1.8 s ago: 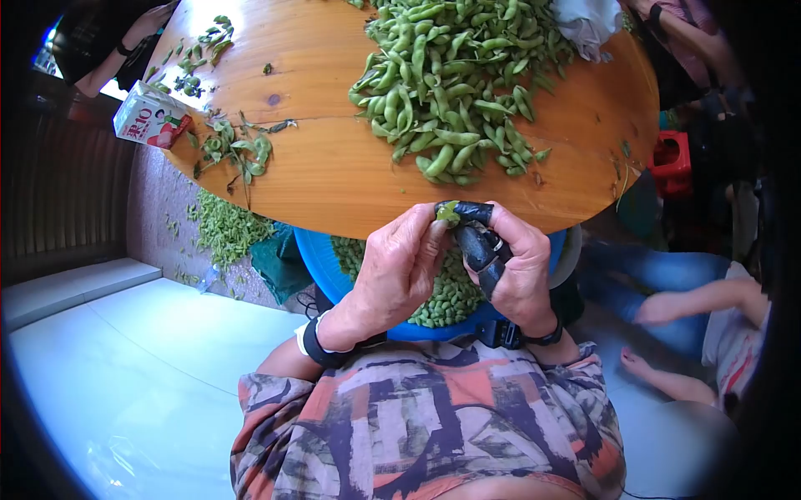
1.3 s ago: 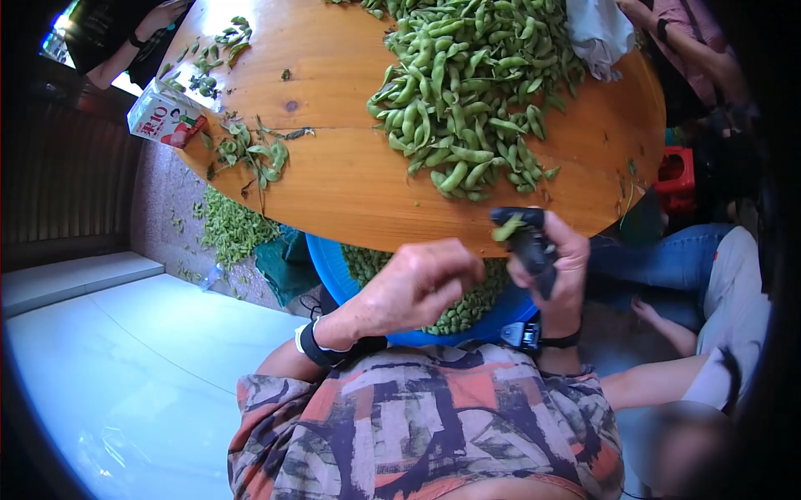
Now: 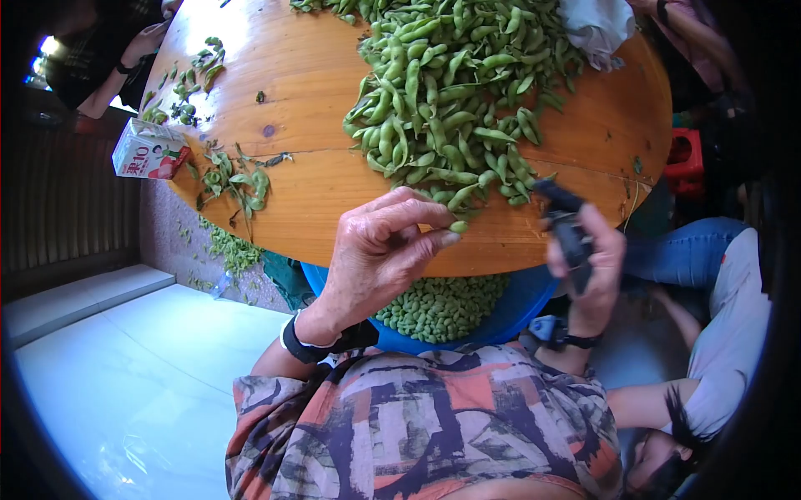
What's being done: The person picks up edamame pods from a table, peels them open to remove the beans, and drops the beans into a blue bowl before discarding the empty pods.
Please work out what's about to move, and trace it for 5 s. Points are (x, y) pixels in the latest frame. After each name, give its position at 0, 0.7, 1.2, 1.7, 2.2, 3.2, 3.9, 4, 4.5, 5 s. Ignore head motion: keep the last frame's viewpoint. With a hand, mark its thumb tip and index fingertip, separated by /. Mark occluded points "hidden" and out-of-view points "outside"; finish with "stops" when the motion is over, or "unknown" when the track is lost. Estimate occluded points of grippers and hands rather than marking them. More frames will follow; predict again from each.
short green edamame pod: (458, 226) (453, 245) (448, 244) (444, 239) (449, 245) hidden hidden hidden hidden hidden
left hand: (442, 238)/(444, 222) (444, 253)/(438, 253) (454, 271)/(451, 239) (438, 246)/(448, 242) (444, 247)/(463, 243) (442, 201)/(438, 190) (488, 246)/(493, 245) (484, 242)/(485, 239) (489, 256)/(491, 252) (484, 247)/(486, 259)
right hand: (608, 229)/(551, 206) (478, 262)/(457, 231) (469, 258)/(455, 228) (471, 259)/(458, 231) (489, 287)/(484, 255) (615, 280)/(620, 255) (516, 259)/(506, 228) (514, 261)/(503, 240) (537, 257)/(506, 257) (508, 277)/(506, 260)

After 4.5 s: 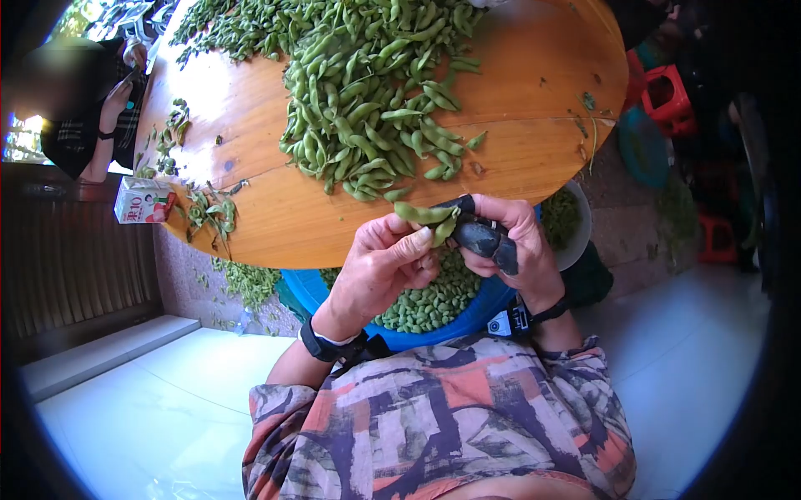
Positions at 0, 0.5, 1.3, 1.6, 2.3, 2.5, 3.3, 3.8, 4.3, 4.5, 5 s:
long green edamame pod: (427, 216) (420, 203) (408, 208) (395, 229) (459, 262) (456, 246) (459, 228) (469, 232) (464, 236) (466, 234) (438, 229)
left hand: (428, 232)/(433, 228) (424, 224)/(436, 238) (418, 239)/(434, 233) (411, 245)/(428, 238) (441, 274)/(441, 265) (438, 258)/(440, 249) (445, 251)/(437, 248) (451, 259)/(437, 244) (463, 259)/(449, 246) (445, 259)/(451, 239) (423, 237)/(447, 212)
right hand: (480, 222)/(447, 229) (463, 251)/(453, 233) (449, 270)/(447, 242) (448, 278)/(444, 250) (490, 270)/(480, 254) (502, 264)/(489, 235) (482, 268)/(466, 239) (490, 242)/(456, 245) (468, 271)/(459, 253) (474, 270)/(460, 255) (442, 277)/(442, 244)

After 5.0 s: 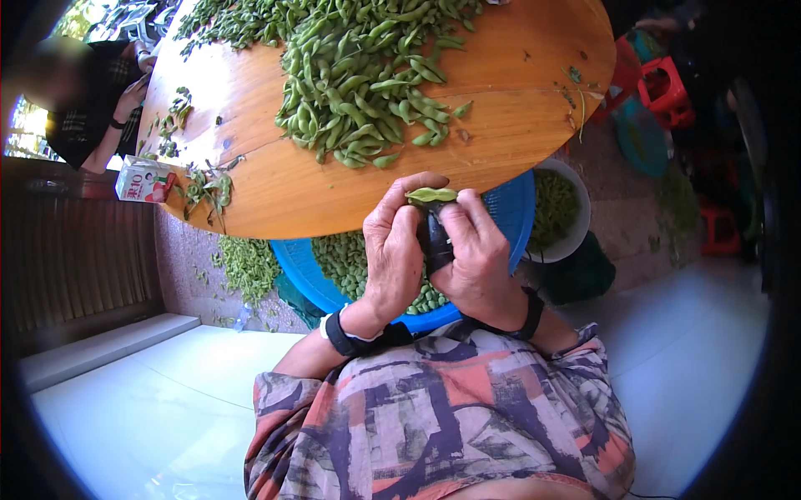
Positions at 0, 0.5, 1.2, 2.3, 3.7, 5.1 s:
long green edamame pod: (431, 195) (453, 198) (558, 224) hidden hidden hidden
small green edamame pod: (386, 160) (386, 160) (386, 160) (447, 209) (434, 209) hidden
small green edamame pod: (422, 139) (422, 139) (422, 139) (422, 139) (422, 139) (449, 184)
left hand: (414, 203)/(439, 177) (427, 213)/(440, 205) (423, 271)/(444, 254) (436, 207)/(414, 186) (427, 218)/(439, 186) (438, 200)/(435, 195)
right hand: (437, 249)/(434, 208) (466, 222)/(451, 213) (566, 232)/(552, 221) (473, 204)/(452, 215) (459, 244)/(456, 215) (462, 208)/(446, 192)

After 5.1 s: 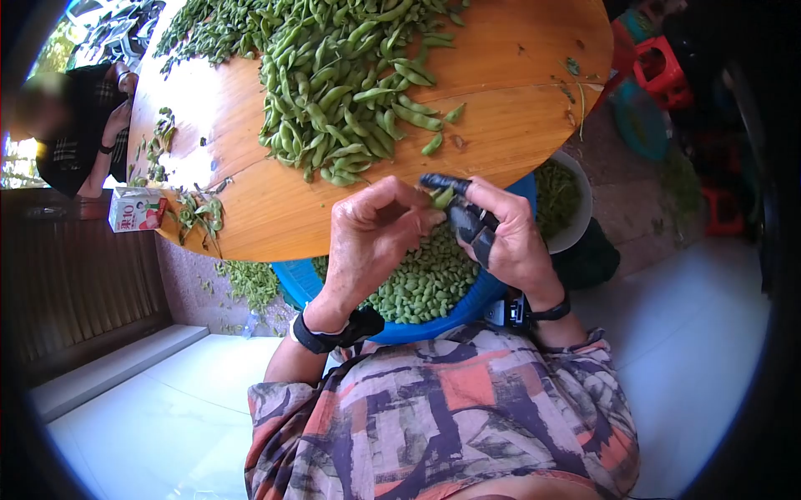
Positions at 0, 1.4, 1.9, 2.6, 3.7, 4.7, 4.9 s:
green edamame pod: hidden (428, 189) (433, 188) (448, 221) (440, 205) hidden hidden
small green edamame pod: (432, 145) (432, 145) (432, 145) (432, 145) (432, 145) (460, 189) (465, 198)
left hand: (432, 215)/(428, 211) (428, 241)/(439, 194) (418, 195)/(419, 180) (441, 234)/(433, 232) (431, 213)/(452, 204) (433, 185)/(436, 174) (424, 171)/(427, 163)
right hand: (456, 222)/(440, 205) (463, 265)/(456, 242) (590, 225)/(578, 199) (473, 227)/(448, 217) (465, 219)/(453, 198) (479, 198)/(457, 180) (499, 175)/(478, 160)

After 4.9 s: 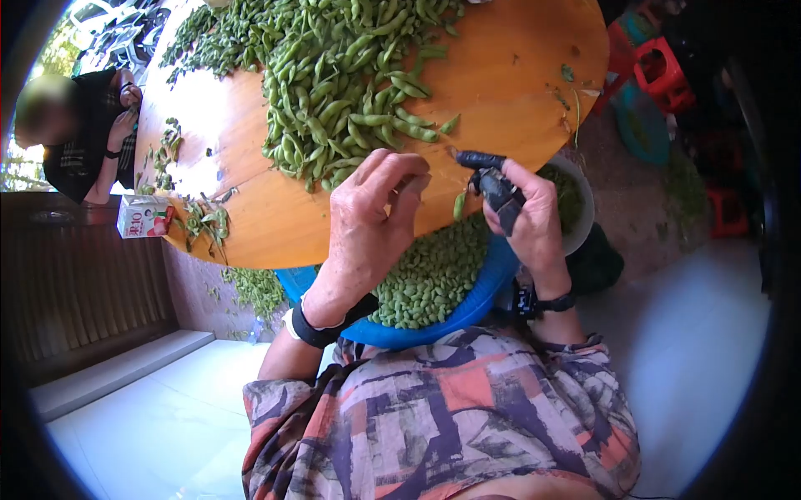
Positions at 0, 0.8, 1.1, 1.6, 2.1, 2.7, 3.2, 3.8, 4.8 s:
small green edamame pod: hidden (465, 221) (448, 222) (441, 242) hidden hidden hidden hidden hidden
left hand: (417, 180)/(420, 173) (454, 220)/(451, 211) (448, 227)/(428, 202) (437, 240)/(429, 212) (408, 276)/(437, 258) (463, 260)/(463, 234) (496, 244)/(502, 226) (478, 239)/(485, 231) (485, 185)/(495, 164)
right hand: (490, 183)/(470, 168) (485, 237)/(471, 207) (475, 244)/(459, 238) (471, 252)/(463, 227) (551, 213)/(538, 200) (498, 263)/(494, 238) (529, 244)/(530, 226) (588, 232)/(589, 204) (610, 205)/(612, 194)

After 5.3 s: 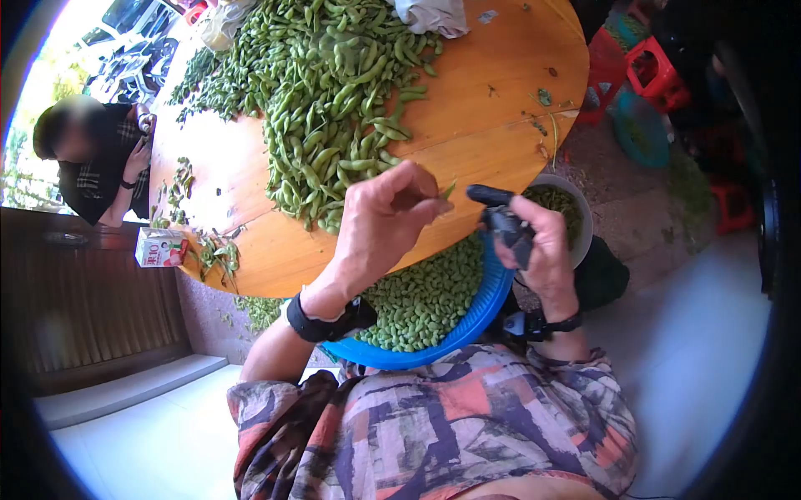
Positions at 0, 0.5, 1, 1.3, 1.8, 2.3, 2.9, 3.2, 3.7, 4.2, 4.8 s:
pointed green edamame pod: (447, 192) (420, 232) (422, 262) (417, 271) (407, 275) hidden hidden hidden hidden hidden hidden
small green edamame pod: hidden hidden hidden hidden hidden hidden hidden (376, 245) (391, 241) (388, 231) (400, 249)
left hand: (435, 206)/(429, 199) (410, 244)/(394, 225) (411, 263)/(405, 237) (406, 277)/(407, 242) (392, 294)/(389, 258) (376, 277)/(369, 249) (319, 247)/(316, 239) (368, 260)/(362, 256) (387, 252)/(382, 245) (384, 242)/(377, 240) (396, 261)/(388, 265)
right hand: (510, 219)/(479, 203) (439, 244)/(425, 246) (443, 268)/(424, 253) (438, 279)/(419, 263) (421, 282)/(414, 265) (451, 263)/(441, 242) (562, 231)/(552, 198) (402, 254)/(393, 240) (407, 261)/(399, 253) (414, 256)/(405, 238) (433, 263)/(418, 256)

